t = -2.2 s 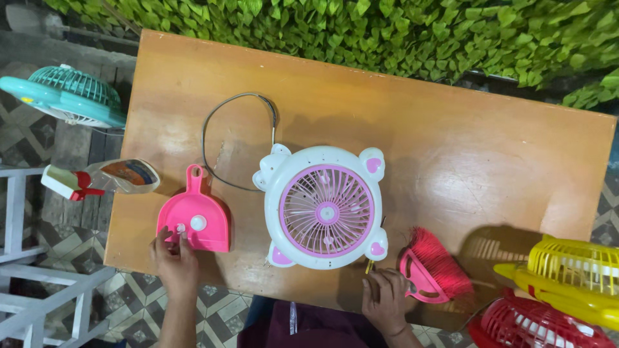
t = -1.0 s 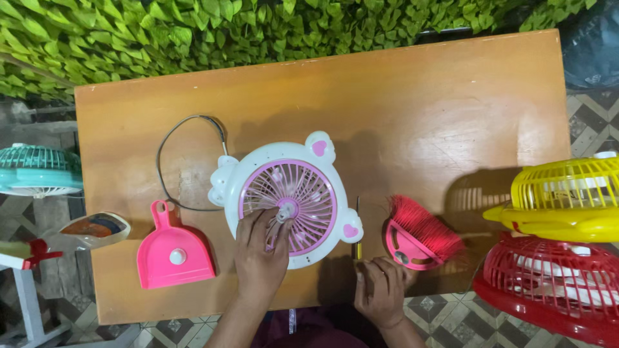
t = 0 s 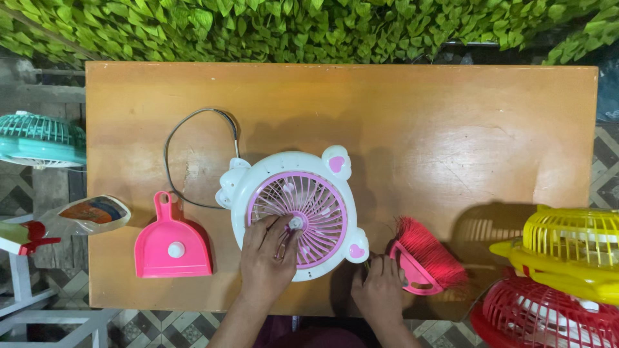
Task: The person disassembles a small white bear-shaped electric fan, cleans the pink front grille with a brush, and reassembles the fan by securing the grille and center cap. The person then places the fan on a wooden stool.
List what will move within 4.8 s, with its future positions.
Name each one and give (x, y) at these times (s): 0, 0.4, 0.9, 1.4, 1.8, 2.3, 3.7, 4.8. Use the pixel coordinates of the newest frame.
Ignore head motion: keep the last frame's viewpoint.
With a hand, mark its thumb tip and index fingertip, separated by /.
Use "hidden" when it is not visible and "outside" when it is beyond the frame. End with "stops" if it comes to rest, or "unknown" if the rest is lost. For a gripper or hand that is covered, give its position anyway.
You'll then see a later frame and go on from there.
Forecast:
yellow and black screwdriver: (368, 259) (418, 278) (324, 255) (305, 253) (336, 246) (369, 239) (379, 260) (305, 248)
right hand: (359, 266)/(370, 255) (414, 290)/(428, 282) (324, 263)/(330, 247) (302, 263)/(308, 245) (277, 257)/(295, 250) (389, 232)/(384, 239) (402, 259)/(395, 263) (300, 258)/(308, 249)

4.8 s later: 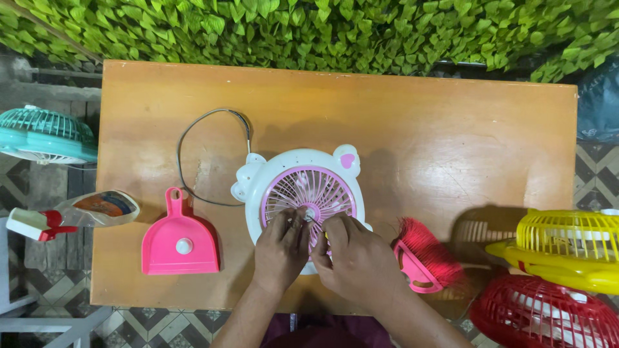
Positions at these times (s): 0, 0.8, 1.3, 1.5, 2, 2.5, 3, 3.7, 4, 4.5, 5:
yellow and black screwdriver: (324, 233) hidden hidden hidden hidden hidden hidden (374, 263) (372, 278) stops
white round center cap: (184, 246) (184, 246) (184, 246) (184, 246) (184, 246) (184, 246) (184, 246) (184, 242) (201, 264) (300, 280) (300, 224)
left hand: (307, 224)/(303, 207) (303, 234)/(301, 217) (305, 233)/(295, 207) (293, 223)/(292, 202) (302, 230)/(301, 206) (304, 236)/(303, 217) (301, 231)/(296, 211) (192, 247)/(176, 236) (210, 272)/(194, 254) (292, 307)/(297, 273) (277, 249)/(261, 225)
right hand: (319, 241)/(329, 232) (305, 242)/(309, 192) (291, 245)/(284, 195) (296, 244)/(299, 190) (293, 246)/(290, 192) (299, 237)/(309, 190) (361, 266)/(379, 246) (369, 269)/(377, 271) (364, 287)/(378, 282) (298, 305)/(308, 272) (308, 240)/(303, 215)

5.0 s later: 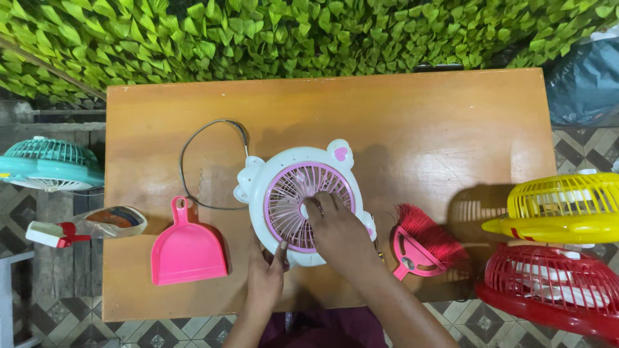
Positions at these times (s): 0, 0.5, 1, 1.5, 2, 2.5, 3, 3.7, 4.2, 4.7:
left hand: (287, 239)/(269, 220) (285, 236)/(263, 214) (288, 237)/(264, 216) (287, 236)/(272, 218) (287, 237)/(272, 218) (286, 237)/(268, 216) (287, 239)/(269, 218) (287, 238)/(268, 223) (259, 252)/(245, 229) (275, 278)/(254, 253)
right hand: (316, 223)/(310, 200) (295, 218)/(327, 221) (329, 214)/(335, 186) (311, 219)/(312, 189) (299, 216)/(316, 178) (298, 215)/(322, 177) (301, 214)/(322, 178) (296, 212)/(324, 179) (323, 233)/(350, 206) (343, 277)/(348, 258)

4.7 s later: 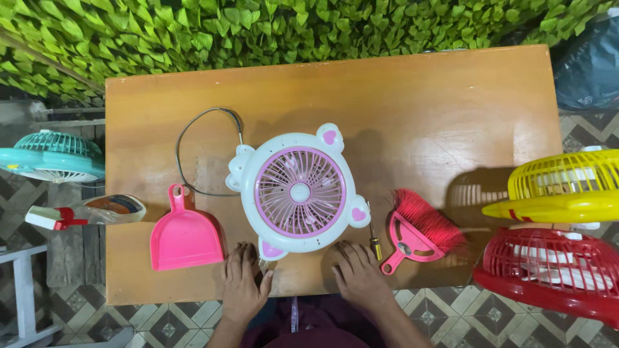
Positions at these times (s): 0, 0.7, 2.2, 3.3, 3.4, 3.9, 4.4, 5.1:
white and pink bear-shaped fan: (298, 192) (298, 192) (225, 238) (275, 256) (275, 251) (244, 230) (246, 236) (165, 231)
white round center cap: (300, 192) (300, 192) (254, 258) (290, 285) (289, 277) (264, 242) (236, 232) (223, 254)
left hand: (269, 270)/(248, 245) (310, 322)/(301, 296) (192, 290)/(160, 278) (246, 301)/(227, 274) (247, 292)/(226, 267) (216, 266)/(191, 256) (204, 264)/(213, 261) (185, 266)/(197, 280)
right hand: (336, 269)/(341, 249) (305, 290)/(313, 260) (406, 288)/(412, 267) (373, 157)/(372, 153) (370, 174)/(360, 169) (364, 263)/(360, 249) (294, 308)/(292, 282) (361, 290)/(362, 278)

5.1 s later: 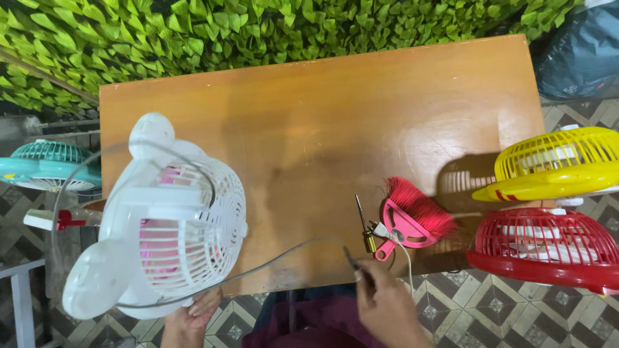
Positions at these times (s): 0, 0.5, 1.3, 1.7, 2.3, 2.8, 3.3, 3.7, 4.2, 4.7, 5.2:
white and pink bear-shaped fan: (164, 227) (261, 281) (227, 216) (275, 268) (264, 262) (265, 262) (297, 276) (315, 293) outside outside outside
white round center cap: (223, 251) (214, 266) (184, 218) (243, 273) (268, 280) (270, 298) (298, 316) (310, 338) outside outside outside
left hand: (185, 265)/(197, 277) (239, 273)/(256, 275) (193, 264)/(216, 258) (214, 287)/(219, 280) (213, 288)/(204, 264) (223, 290)/(182, 264) (257, 308)/(210, 268) (254, 331)/(228, 271) outside/(272, 347) outside outside
right hand: (359, 275)/(360, 264) (351, 184)/(351, 177) (298, 284)/(298, 277) (330, 233)/(331, 236) (327, 223)/(322, 235) (334, 278)/(318, 248) (349, 308)/(340, 282) (353, 338)/(360, 302) outside outside outside

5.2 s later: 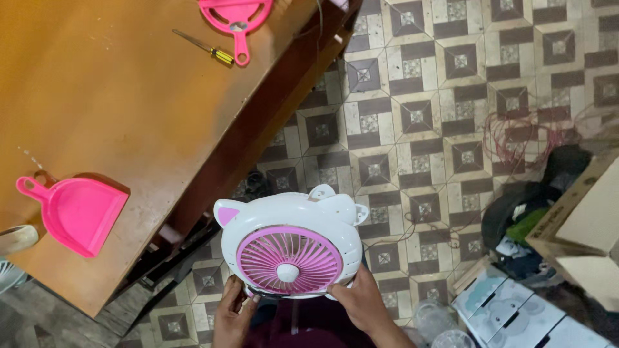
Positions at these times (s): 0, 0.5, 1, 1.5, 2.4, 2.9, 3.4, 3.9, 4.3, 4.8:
white and pink bear-shaped fan: (291, 246) (246, 309) outside outside outside outside outside outside (0, 324) (10, 323)
white round center cap: (287, 273) (240, 343) outside outside outside outside outside (3, 344) (7, 341) outside
left hand: (259, 294)/(250, 269) (219, 346)/(211, 317) outside outside outside outside outside/(5, 334) (25, 347)/(20, 334) (30, 345)/(29, 332) (37, 342)/(39, 334)
right hand: (331, 286)/(330, 260) outside/(288, 318) outside outside outside outside (27, 328)/(29, 310) (32, 320)/(33, 308) (26, 314)/(35, 299) (35, 311)/(42, 295)

